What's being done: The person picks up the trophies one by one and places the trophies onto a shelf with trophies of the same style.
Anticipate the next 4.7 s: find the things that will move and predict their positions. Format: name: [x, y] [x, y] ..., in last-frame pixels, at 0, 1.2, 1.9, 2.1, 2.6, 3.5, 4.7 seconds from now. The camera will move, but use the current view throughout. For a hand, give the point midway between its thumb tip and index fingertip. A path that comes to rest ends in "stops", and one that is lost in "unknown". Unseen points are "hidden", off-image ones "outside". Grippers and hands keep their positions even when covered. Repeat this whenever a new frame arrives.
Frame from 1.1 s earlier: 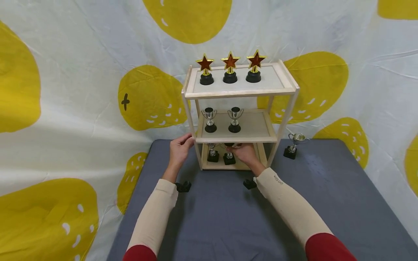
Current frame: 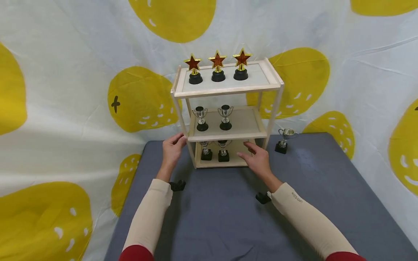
silver cup trophy with square black base: [283, 141] [283, 141] [283, 141] [283, 141] [284, 140] [284, 141] [282, 154]
right hand: [245, 148] [291, 154] [301, 139] [301, 133] [294, 131] [293, 131] [289, 145]

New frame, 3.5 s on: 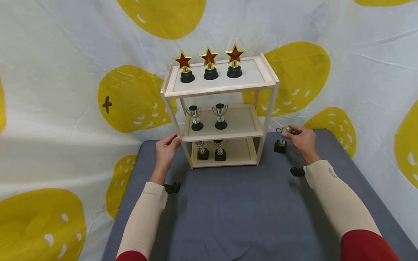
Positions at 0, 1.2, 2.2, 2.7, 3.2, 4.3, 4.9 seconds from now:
silver cup trophy with square black base: [282, 140] [279, 154] [263, 167] [253, 164] [244, 159] [239, 150] [238, 149]
right hand: [291, 129] [287, 144] [271, 156] [259, 155] [249, 150] [244, 142] [243, 136]

